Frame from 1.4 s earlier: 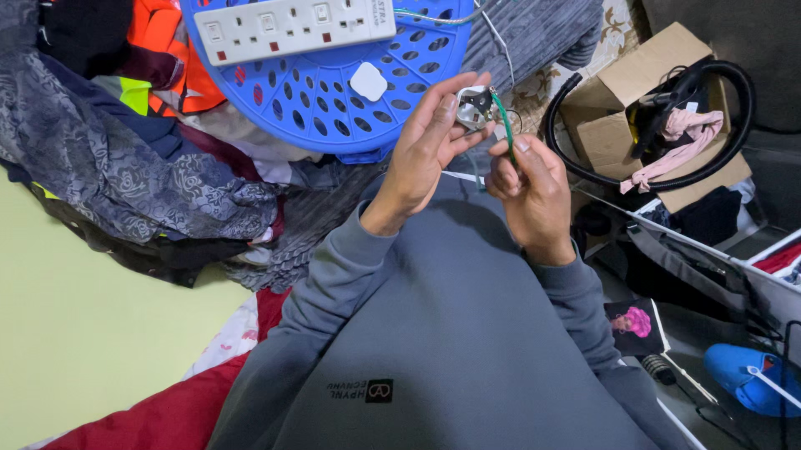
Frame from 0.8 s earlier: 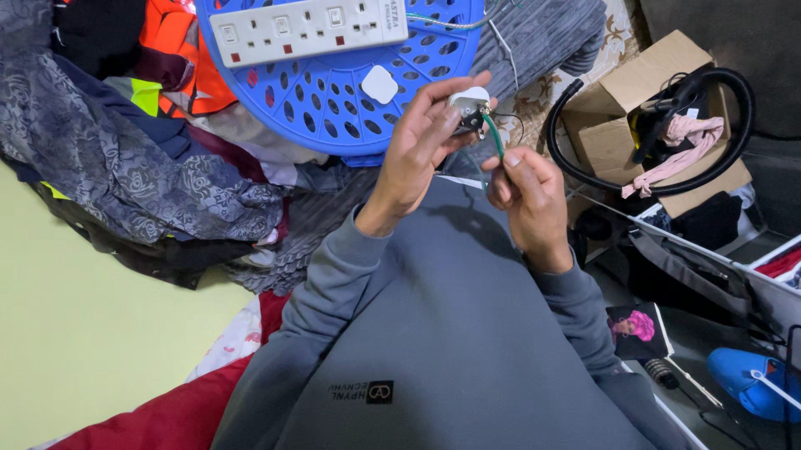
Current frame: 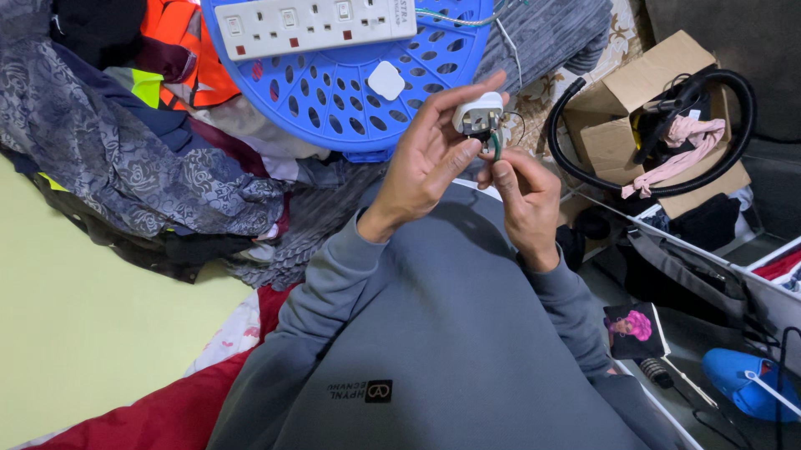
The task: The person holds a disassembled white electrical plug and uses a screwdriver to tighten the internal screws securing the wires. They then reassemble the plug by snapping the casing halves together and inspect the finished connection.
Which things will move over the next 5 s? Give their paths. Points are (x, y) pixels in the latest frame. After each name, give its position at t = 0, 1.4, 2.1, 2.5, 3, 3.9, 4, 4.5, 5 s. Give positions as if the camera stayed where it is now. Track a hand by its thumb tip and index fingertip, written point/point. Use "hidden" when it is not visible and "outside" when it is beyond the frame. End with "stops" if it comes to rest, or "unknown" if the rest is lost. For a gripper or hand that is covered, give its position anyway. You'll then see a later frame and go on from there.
white electrical plug with green wire: (478, 115) (466, 110) (466, 113) (471, 111) (478, 121) (479, 134) (480, 136) (483, 131) (488, 130)
left hand: (477, 146)/(478, 97) (460, 113)/(461, 67) (464, 103)/(462, 75) (468, 105)/(468, 72) (478, 117)/(479, 80) (478, 125)/(486, 111) (478, 125)/(488, 112) (475, 122)/(488, 108) (476, 123)/(499, 108)
right hand: (497, 166)/(482, 154) (496, 143)/(497, 132) (500, 148)/(502, 127) (494, 149)/(496, 131) (489, 153)/(500, 143) (501, 147)/(504, 137) (501, 149)/(504, 139) (499, 145)/(500, 131) (513, 145)/(509, 129)

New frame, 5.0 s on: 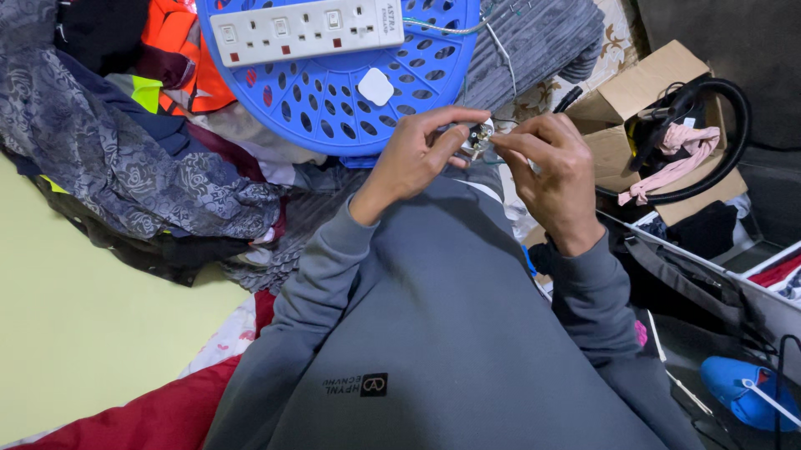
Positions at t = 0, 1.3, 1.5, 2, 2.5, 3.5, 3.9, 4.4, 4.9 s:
white electrical plug with green wire: (477, 136) (484, 142) (484, 142) (481, 139) (479, 136) (480, 131) (492, 123) (487, 123) (486, 118)
left hand: (465, 130)/(487, 116) (478, 136)/(489, 124) (477, 136)/(486, 126) (473, 135)/(484, 125) (470, 135)/(483, 123) (457, 119)/(471, 90) (468, 160)/(465, 133) (467, 139)/(466, 131) (476, 139)/(475, 108)
right hand: (500, 151)/(496, 134) (501, 147)/(506, 136) (499, 148)/(504, 139) (496, 142)/(495, 133) (492, 141)/(488, 120) (492, 134)/(497, 126) (509, 125)/(508, 119) (499, 128)/(502, 122) (499, 126)/(502, 120)

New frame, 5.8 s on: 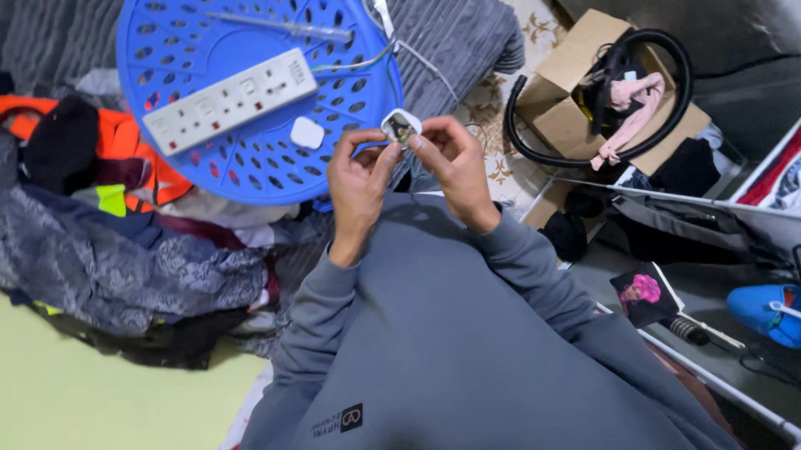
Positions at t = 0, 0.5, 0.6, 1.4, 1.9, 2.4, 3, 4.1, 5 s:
left hand: (396, 148)/(383, 135) (406, 144)/(401, 129) (401, 139)/(404, 129) (408, 141)/(405, 124) (405, 137)/(398, 101) (405, 141)/(405, 108) (407, 142)/(396, 97) (396, 140)/(391, 111) (403, 149)/(385, 104)
right hand: (415, 142)/(418, 133) (423, 142)/(425, 134) (427, 140)/(428, 133) (430, 135)/(438, 123) (424, 144)/(430, 137) (432, 141)/(435, 136) (425, 143)/(431, 135) (415, 149)/(416, 146) (416, 147)/(413, 148)

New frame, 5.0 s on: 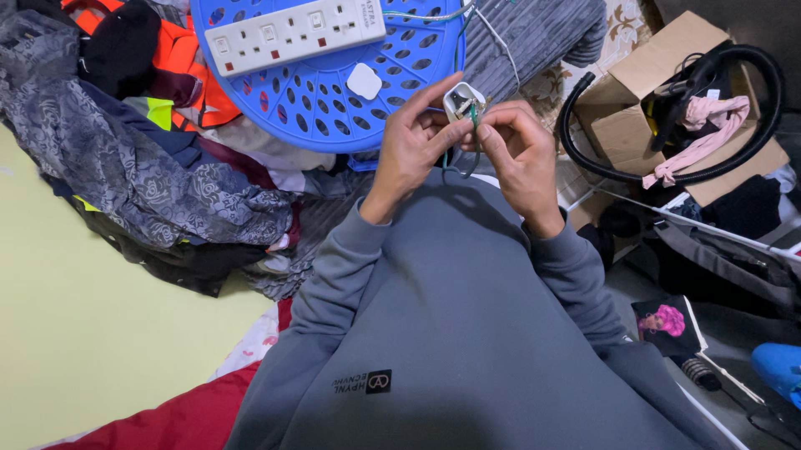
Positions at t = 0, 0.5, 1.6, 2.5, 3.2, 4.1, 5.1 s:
left hand: (467, 128)/(457, 77) (460, 125)/(449, 76) (461, 131)/(445, 75) (448, 112)/(440, 80) (442, 114)/(441, 83) (443, 118)/(446, 91) (429, 105)/(446, 92)
right hand: (482, 128)/(478, 128) (474, 141)/(473, 126) (472, 132)/(471, 123) (464, 127)/(469, 117) (470, 125)/(462, 115) (470, 132)/(473, 124) (463, 132)/(469, 123)

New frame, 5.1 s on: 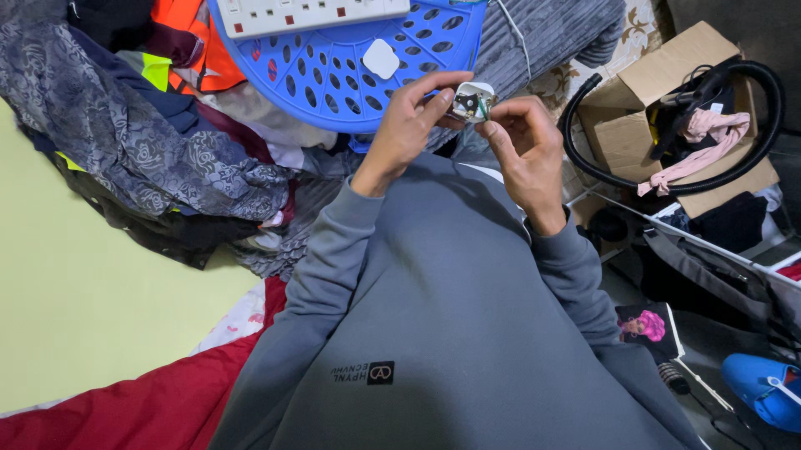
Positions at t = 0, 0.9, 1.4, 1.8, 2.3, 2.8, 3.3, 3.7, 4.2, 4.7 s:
left hand: (451, 91)/(470, 79) (468, 104)/(470, 81) (463, 110)/(470, 85) (471, 112)/(475, 85) (472, 108)/(479, 88) (477, 110)/(480, 90) (483, 113)/(486, 95) (483, 108)/(487, 89) (482, 110)/(492, 87) (485, 109)/(496, 84)
right hand: (485, 124)/(492, 115) (489, 124)/(495, 114) (493, 126)/(492, 112) (495, 123)/(495, 112) (499, 121)/(505, 114) (506, 118)/(507, 113) (518, 118)/(508, 112) (503, 120)/(502, 113) (504, 123)/(513, 115) (499, 122)/(515, 102)

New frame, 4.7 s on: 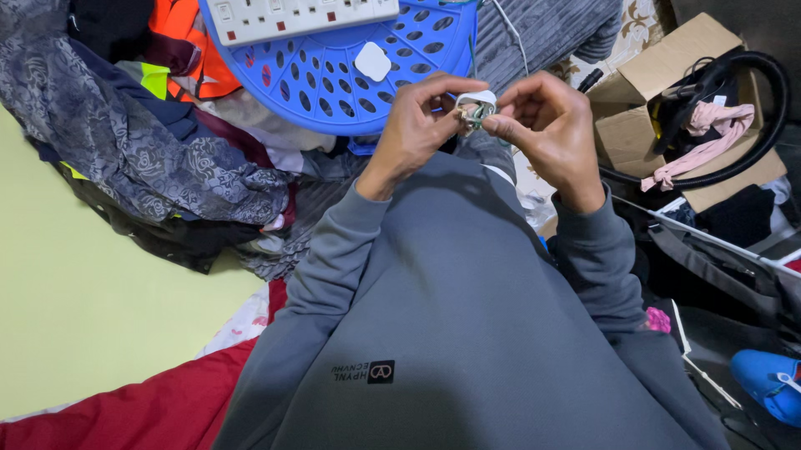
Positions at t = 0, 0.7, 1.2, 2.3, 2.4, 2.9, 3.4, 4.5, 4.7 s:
white electrical plug with green wire: (476, 109) (475, 111) (485, 106) (483, 111) (485, 110) (485, 109) (494, 110) (505, 109) (502, 109)
left hand: (474, 111)/(484, 85) (475, 111)/(488, 90) (475, 133)/(490, 85) (483, 126)/(495, 90) (481, 127)/(495, 89) (481, 120)/(492, 85) (486, 125)/(500, 85) (483, 117)/(492, 103) (482, 120)/(489, 106)
right hand: (488, 123)/(503, 102) (488, 121)/(491, 98) (498, 116)/(501, 95) (507, 122)/(501, 97) (511, 120)/(503, 96) (506, 117)/(500, 98) (506, 123)/(513, 100) (513, 118)/(517, 100) (514, 119)/(513, 99)

